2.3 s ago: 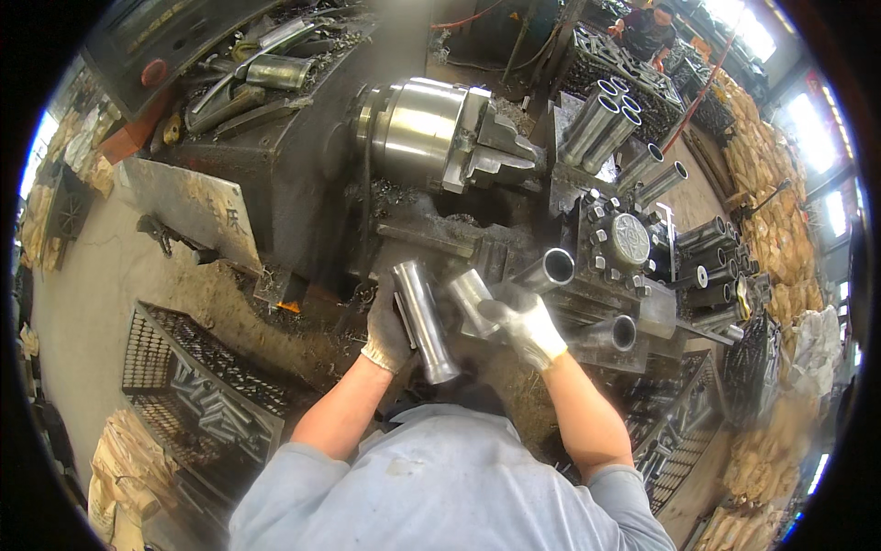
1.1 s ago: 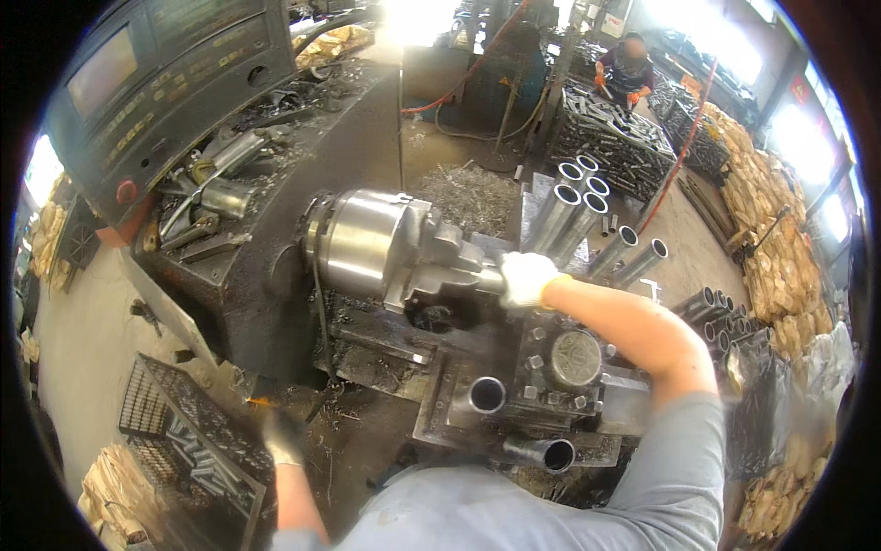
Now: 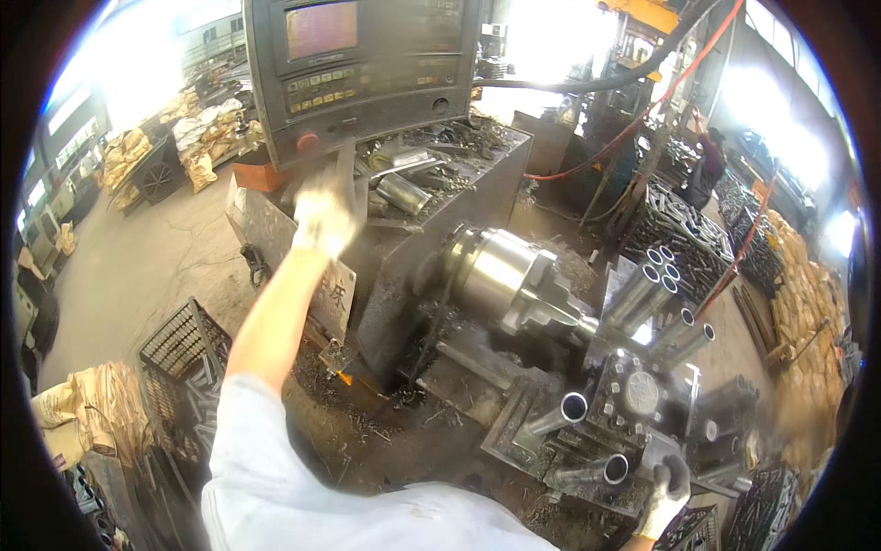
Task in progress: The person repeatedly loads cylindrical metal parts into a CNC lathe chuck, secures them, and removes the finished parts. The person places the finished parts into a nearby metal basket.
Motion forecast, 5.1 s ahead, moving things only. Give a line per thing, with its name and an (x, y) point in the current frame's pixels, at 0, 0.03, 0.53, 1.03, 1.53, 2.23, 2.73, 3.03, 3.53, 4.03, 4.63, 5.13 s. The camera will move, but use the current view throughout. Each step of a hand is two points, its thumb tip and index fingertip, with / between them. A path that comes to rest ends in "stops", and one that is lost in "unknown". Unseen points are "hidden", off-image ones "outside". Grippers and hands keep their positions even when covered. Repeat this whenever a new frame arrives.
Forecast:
flared steel tube: (592, 472) (592, 472) (591, 471) (470, 515) outside hidden hidden hidden hidden hidden hidden hidden
left hand: (355, 186)/(349, 147) (356, 174)/(348, 136) (428, 457)/(431, 448) outside outside unknown
right hand: (666, 465)/(674, 454) (661, 471)/(669, 460) (595, 500)/(609, 481) (469, 512)/(468, 505) outside unknown

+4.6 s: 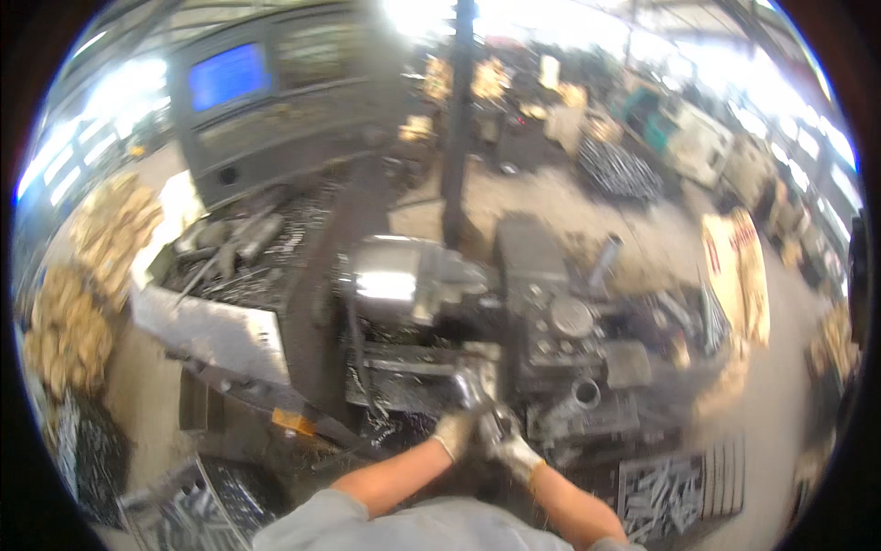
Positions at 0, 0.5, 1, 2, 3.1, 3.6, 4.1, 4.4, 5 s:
flared steel tube: (570, 406) (570, 406) (567, 405) (506, 253) (487, 284) (487, 284) hidden hidden hidden
flared steel tube: (478, 402) (515, 424) hidden hidden hidden hidden hidden hidden hidden
left hand: (487, 407)/(484, 401) (454, 392)/(473, 396) (461, 403)/(478, 410) (472, 385)/(468, 374) (280, 421)/(261, 416) (343, 185)/(323, 143) outside outside outside
right hand: (474, 440)/(479, 415) (516, 475)/(523, 470) (564, 432)/(580, 406) (537, 272)/(533, 244) (575, 302)/(567, 285) (525, 428)/(519, 415) (417, 508)/(406, 503) outside outside

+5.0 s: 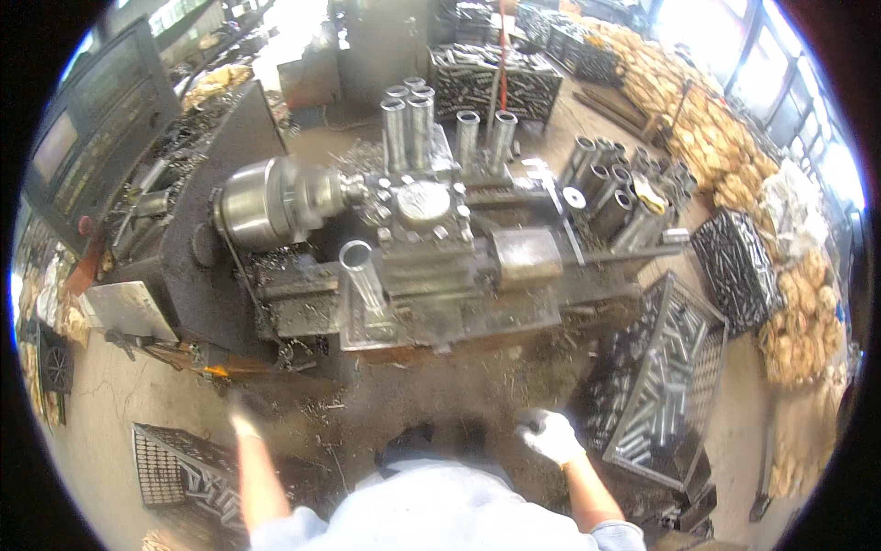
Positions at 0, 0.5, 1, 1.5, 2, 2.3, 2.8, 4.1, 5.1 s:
flared steel tube: (347, 189) (347, 189) (347, 189) (347, 189) (355, 193) (375, 182) (314, 285) (440, 304) (440, 304)
flared steel tube: (365, 280) (365, 280) (365, 280) (365, 280) (365, 280) (365, 280) (365, 280) (291, 298) (363, 162)
left hand: (234, 389)/(246, 395) (341, 467)/(340, 466) (343, 475)/(344, 472) (325, 431)/(326, 429) (352, 478)/(349, 480) (339, 466)/(338, 469) (314, 328)/(321, 296) (259, 286)/(287, 278) (320, 303)/(319, 290)
right hand: (516, 430)/(518, 416) (377, 209)/(390, 151) (385, 183)/(388, 184) (369, 159)/(380, 150) (375, 214)/(380, 202) (404, 192)/(414, 176) (360, 319)/(379, 269) (368, 352)/(372, 335) (405, 163)/(392, 141)

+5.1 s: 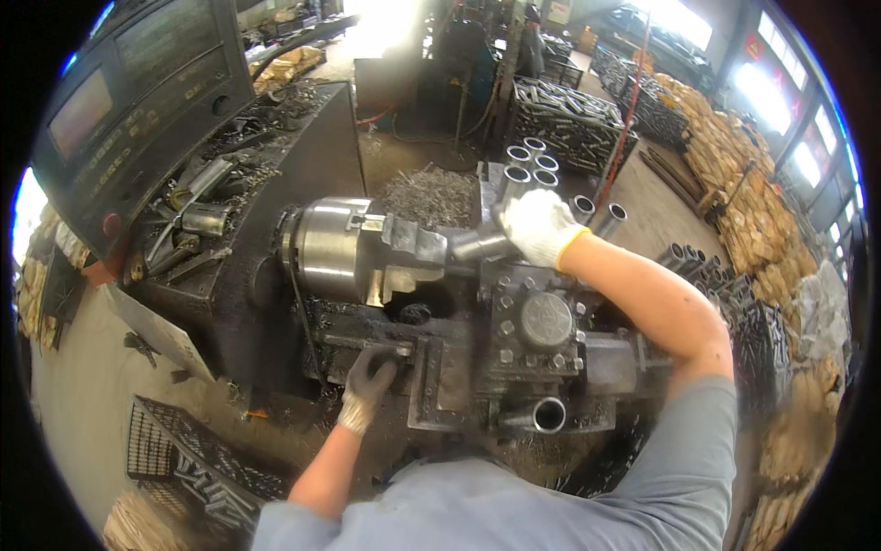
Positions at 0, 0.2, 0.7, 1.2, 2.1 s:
flared steel tube: (482, 244) (458, 259) stops
left hand: (389, 368)/(387, 351) (330, 423)/(330, 419) (236, 423)/(248, 427) (184, 356)/(165, 343) (406, 518)/(396, 511)
right hand: (520, 249)/(510, 218) (490, 279)/(485, 253) (469, 283)/(481, 268) (610, 311)/(616, 290) (533, 420)/(539, 395)

